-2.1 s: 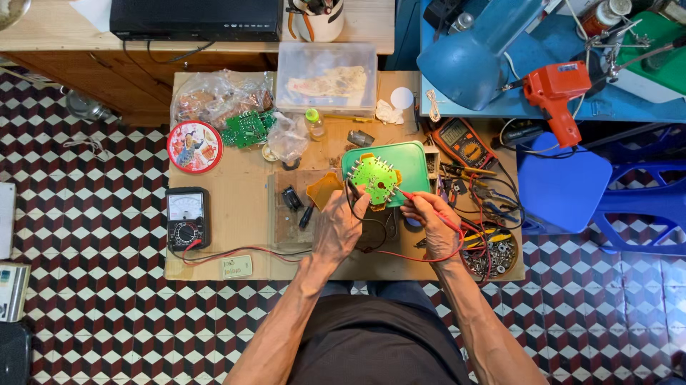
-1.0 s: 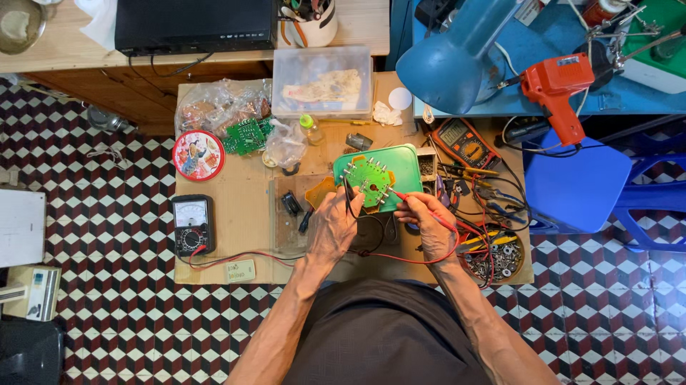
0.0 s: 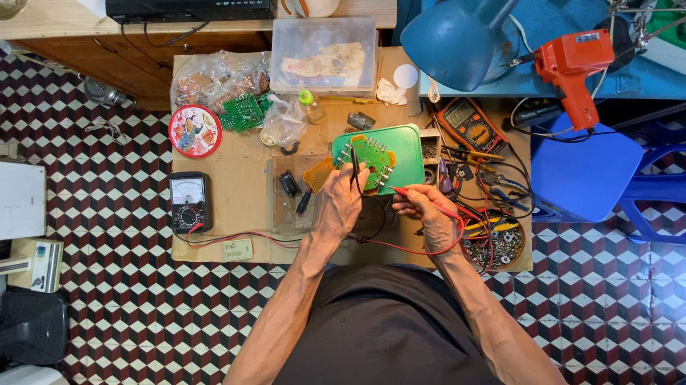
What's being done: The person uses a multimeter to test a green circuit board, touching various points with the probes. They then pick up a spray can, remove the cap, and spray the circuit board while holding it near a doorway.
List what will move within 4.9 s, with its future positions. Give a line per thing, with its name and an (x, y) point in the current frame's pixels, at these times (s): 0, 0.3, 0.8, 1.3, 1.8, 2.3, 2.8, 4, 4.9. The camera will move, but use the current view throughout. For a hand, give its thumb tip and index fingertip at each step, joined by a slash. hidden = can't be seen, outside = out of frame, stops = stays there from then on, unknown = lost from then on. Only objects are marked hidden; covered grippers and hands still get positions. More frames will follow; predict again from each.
black multimeter probe: (354, 161) (353, 162) (353, 160) (330, 119) (350, 81) (376, 85) (377, 84) (386, 94) (386, 95)
left hand: (365, 175)/(359, 167) (365, 174)/(360, 166) (366, 174)/(360, 168) (347, 124)/(352, 126) (364, 96)/(362, 109) (380, 103)/(371, 109) (381, 104)/(369, 114) (388, 111)/(373, 120) (390, 119)/(382, 113)

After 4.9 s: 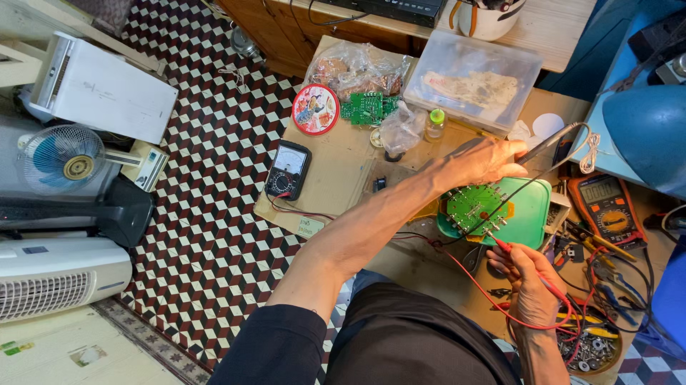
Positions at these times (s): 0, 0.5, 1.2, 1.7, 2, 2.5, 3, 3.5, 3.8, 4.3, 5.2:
black multimeter probe: (539, 149) (532, 152) (352, 156) (349, 203) stops
green and brown circuit board with sockets: (476, 209) (476, 209) (476, 209) (479, 204) (479, 204) (485, 206) (492, 208) (500, 217) (503, 224) (501, 227) (496, 219)
translucent orange cover with white lettering: (482, 212) (482, 212) (482, 212) (483, 208) (483, 207) (492, 203) (494, 207) (502, 216) (504, 223) (502, 226) (497, 218)
left hand: (526, 172)/(518, 162) (523, 171)/(512, 160) (352, 169)/(348, 161) (488, 255)/(486, 205) (476, 244)/(483, 209) (486, 214)/(497, 203) (490, 217)/(500, 204) (494, 229)/(506, 208) (496, 224)/(507, 211) (492, 223)/(495, 198) (488, 219)/(492, 193)
right hand: (519, 251)/(510, 244) (517, 252)/(508, 245) (525, 276)/(514, 264) (493, 283)/(488, 268) (514, 218)/(529, 213) (507, 244)/(522, 216) (539, 229)/(553, 207) (515, 224)/(550, 202) (522, 229)/(510, 214) (521, 229)/(526, 207) (502, 216)/(527, 198)

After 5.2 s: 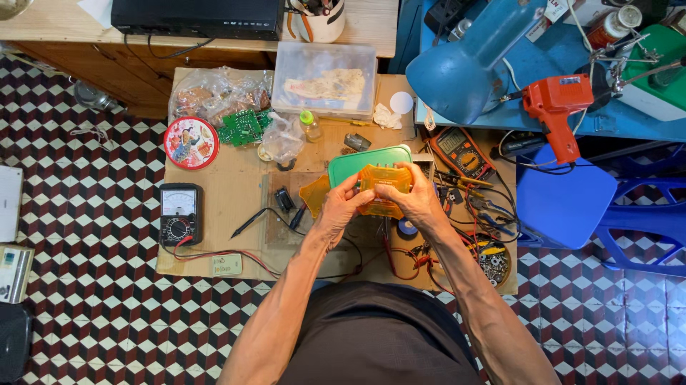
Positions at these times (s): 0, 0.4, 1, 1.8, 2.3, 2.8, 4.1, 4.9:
green and brown circuit board with sockets: (384, 191) (377, 190) (372, 183) (374, 185) (377, 184) (370, 190) (382, 184) (380, 185)
translucent orange cover with white lettering: (384, 190) (377, 190) (372, 183) (374, 184) (377, 183) (370, 190) (382, 183) (380, 184)
left hand: (370, 193)/(369, 170) (366, 193)/(363, 171) (358, 187)/(356, 167) (361, 189)/(359, 170) (365, 186)/(364, 164) (363, 178)/(371, 147) (366, 188)/(371, 178) (365, 190)/(368, 180)
right hand: (379, 186)/(395, 165) (374, 191)/(387, 156) (386, 191)/(395, 156) (377, 186)/(377, 174) (378, 182)/(377, 166) (391, 187)/(382, 174) stops

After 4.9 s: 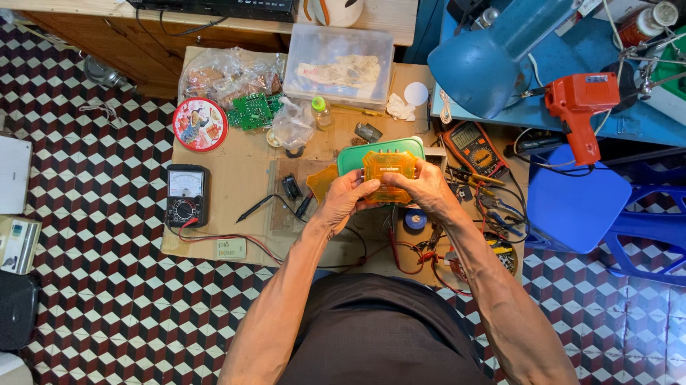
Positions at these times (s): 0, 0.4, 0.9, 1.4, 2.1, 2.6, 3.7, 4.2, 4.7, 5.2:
green and brown circuit board with sockets: (389, 178) (389, 179) (387, 176) (385, 174) (387, 180) (382, 177) (387, 184) (389, 193) (372, 176) (391, 175)
translucent orange cover with white lettering: (389, 176) (389, 178) (387, 175) (385, 173) (387, 179) (382, 176) (387, 183) (389, 193) (372, 175) (399, 176)
left hand: (374, 182)/(378, 171) (374, 184)/(379, 173) (373, 181)/(376, 169) (372, 185)/(371, 174) (372, 188)/(375, 175) (369, 186)/(371, 172) (376, 197)/(374, 182) (374, 199)/(379, 186) (367, 183)/(359, 169) (384, 191)/(386, 170)
right hand: (387, 177)/(391, 167) (392, 181)/(389, 170) (397, 173)/(396, 157) (382, 178)/(394, 164) (391, 182)/(387, 174) (382, 180)/(389, 162) (390, 192)/(409, 152) (394, 193)/(391, 175) (394, 183)/(411, 161) (407, 180)/(398, 159)

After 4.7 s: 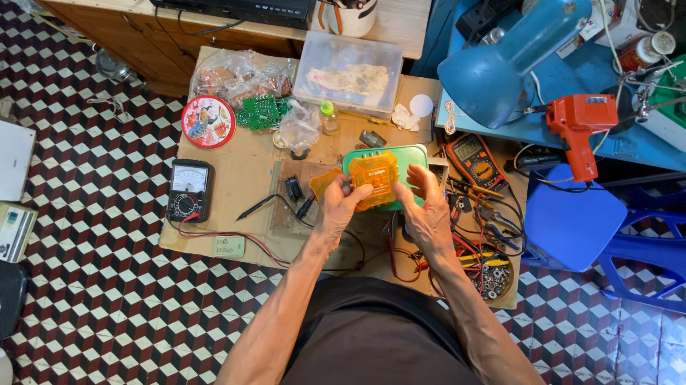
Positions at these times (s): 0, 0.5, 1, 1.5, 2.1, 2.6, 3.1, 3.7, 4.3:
green and brown circuit board with sockets: (374, 180) (394, 178) (383, 182) (378, 183) (337, 170) (381, 172) (376, 168) (383, 139) (385, 137)
translucent orange cover with white lettering: (374, 179) (401, 179) (389, 182) (385, 183) (394, 168) (410, 157) (400, 174) stops
left hand: (369, 186)/(362, 173) (386, 192)/(388, 173) (379, 189)/(379, 176) (370, 187)/(373, 173) (305, 171)/(334, 157) (360, 156)/(382, 167) (368, 172)/(380, 166) (373, 145)/(380, 139) (377, 143)/(379, 136)
right hand: (396, 187)/(413, 167) (409, 184)/(401, 164) (394, 186)/(400, 169) (383, 186)/(397, 170) (376, 185)/(405, 157) (381, 177)/(387, 159) (395, 173)/(404, 161) (404, 181)/(409, 164) (417, 178)/(423, 165)

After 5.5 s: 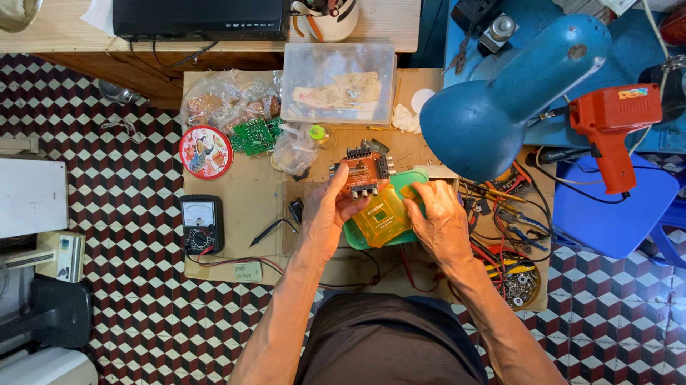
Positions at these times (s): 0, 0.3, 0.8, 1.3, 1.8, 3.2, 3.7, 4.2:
green and brown circuit board with sockets: (362, 172) (363, 175) (349, 153) (335, 156) (351, 186) (382, 210) stops
left hand: (341, 169)/(361, 171) (341, 168)/(355, 172) (328, 158)/(344, 155) (308, 150)/(333, 139) (340, 182)/(345, 175) (337, 226)/(331, 204) (270, 291)/(285, 269) (41, 365)/(82, 334)
right hand: (408, 203)/(415, 185) (412, 204)/(417, 187) (423, 210)/(429, 196) (382, 209)/(409, 156) (394, 245)/(414, 214) (408, 306)/(416, 279) (271, 336)/(261, 304) (136, 307)/(166, 277)

